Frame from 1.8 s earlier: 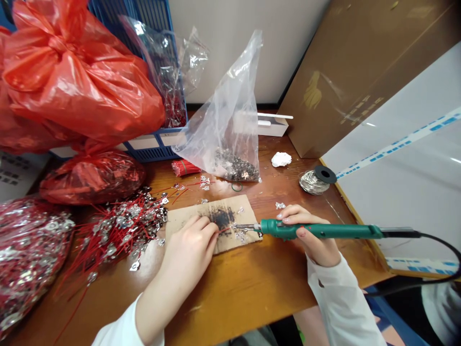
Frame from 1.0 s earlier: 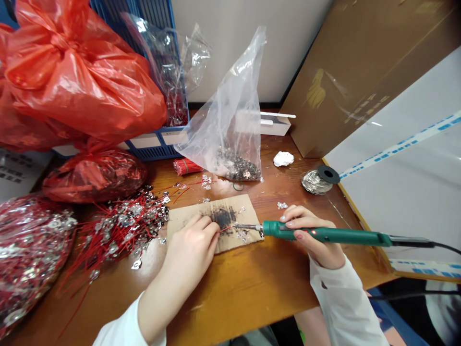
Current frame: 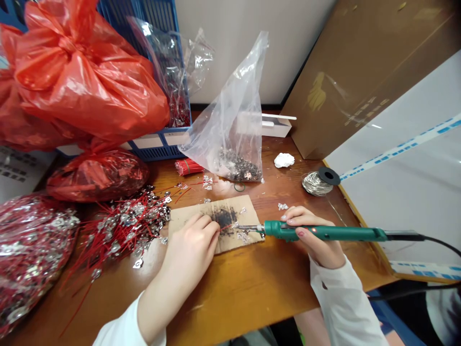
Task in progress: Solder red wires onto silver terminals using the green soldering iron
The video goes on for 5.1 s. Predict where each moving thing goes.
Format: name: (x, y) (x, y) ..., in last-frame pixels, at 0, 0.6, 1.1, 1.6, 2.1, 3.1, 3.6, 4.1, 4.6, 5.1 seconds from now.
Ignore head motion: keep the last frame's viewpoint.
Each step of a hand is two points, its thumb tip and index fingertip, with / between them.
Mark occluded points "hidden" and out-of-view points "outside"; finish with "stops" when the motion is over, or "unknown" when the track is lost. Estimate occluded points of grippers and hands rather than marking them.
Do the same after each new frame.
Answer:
green soldering iron: (310, 233) (309, 232) (309, 231) (310, 231) (309, 231) (300, 222) (296, 219) (304, 218) (306, 217) (305, 222)
right hand: (295, 230)/(289, 224) (296, 229)/(290, 224) (295, 229)/(289, 224) (296, 227)/(289, 222) (298, 228)/(290, 223) (288, 212)/(282, 214) (286, 207)/(280, 211) (296, 208)/(287, 209) (297, 206)/(288, 208) (293, 213)/(287, 209)

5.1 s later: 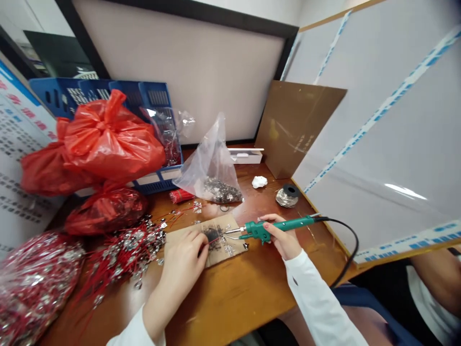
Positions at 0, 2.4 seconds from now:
green soldering iron: (273, 228) (271, 289)
short red wire: (211, 242) (230, 274)
left hand: (204, 243)/(205, 249) (281, 283)/(270, 270)

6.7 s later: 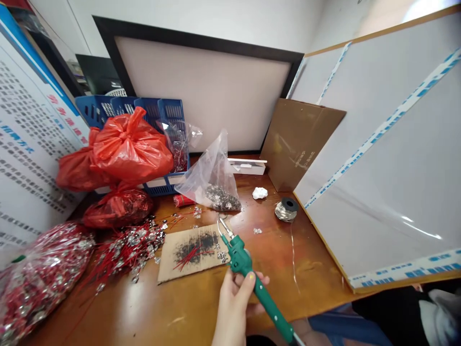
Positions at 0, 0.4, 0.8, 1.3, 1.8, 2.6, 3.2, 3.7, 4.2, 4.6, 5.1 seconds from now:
green soldering iron: (250, 276) (273, 289) (298, 248) (277, 221) (276, 217) (267, 227) (275, 218) (270, 229) (271, 241) stops
short red wire: (193, 253) (193, 253) (193, 253) hidden hidden (199, 240) (197, 239) (207, 241) (208, 247) stops
left hand: (255, 269)/(251, 270) (276, 285)/(270, 276) (285, 316)/(290, 303) (200, 243)/(204, 245) (207, 250)/(207, 254) (197, 241)/(198, 245) (194, 238)/(194, 242) (201, 243)/(204, 247) (202, 248)/(205, 253) stops

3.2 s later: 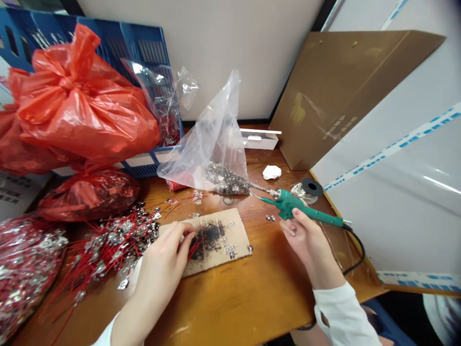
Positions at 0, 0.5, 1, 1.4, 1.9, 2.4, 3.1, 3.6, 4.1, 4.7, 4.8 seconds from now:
green soldering iron: (301, 209) (294, 223) (295, 237) (292, 238) (291, 236) (290, 228) (291, 226) (286, 227) (289, 235) stops
short red wire: (198, 235) (210, 236) (212, 242) (211, 244) (213, 245) (207, 239) (209, 240) (207, 240) (214, 244) stops
left hand: (194, 234)/(194, 238) (203, 240)/(206, 243) (204, 245)/(209, 249) (203, 246)/(206, 250) (207, 247)/(210, 251) (199, 241)/(201, 247) (200, 241)/(204, 246) (199, 241)/(203, 245) (204, 246)/(210, 249) stops
right hand: (290, 210)/(296, 209) (275, 227)/(276, 216) (275, 248)/(272, 238) (272, 246)/(271, 239) (271, 243)/(271, 239) (275, 233)/(269, 219) (281, 218)/(277, 222) (267, 229)/(270, 221) (266, 238)/(266, 229) stops

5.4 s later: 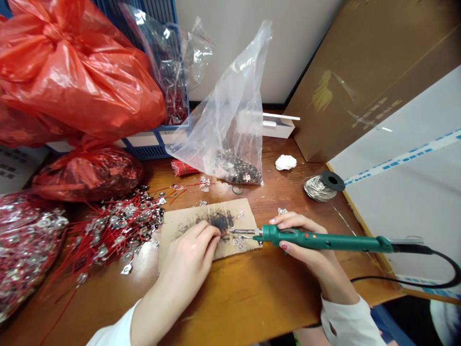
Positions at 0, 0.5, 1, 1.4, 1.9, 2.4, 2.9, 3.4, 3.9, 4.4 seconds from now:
green soldering iron: (313, 240) (317, 248) (316, 249) (318, 249) (315, 245) (310, 236) (302, 226) (302, 224) (305, 226) (307, 232)
right hand: (279, 240)/(280, 231) (280, 249)/(280, 239) (281, 254)/(280, 243) (281, 253)/(281, 242) (280, 248)/(280, 237) (280, 237)/(279, 227) (279, 224)/(278, 221) (281, 218)/(279, 216) (277, 220)/(277, 215) (277, 230)/(279, 220)

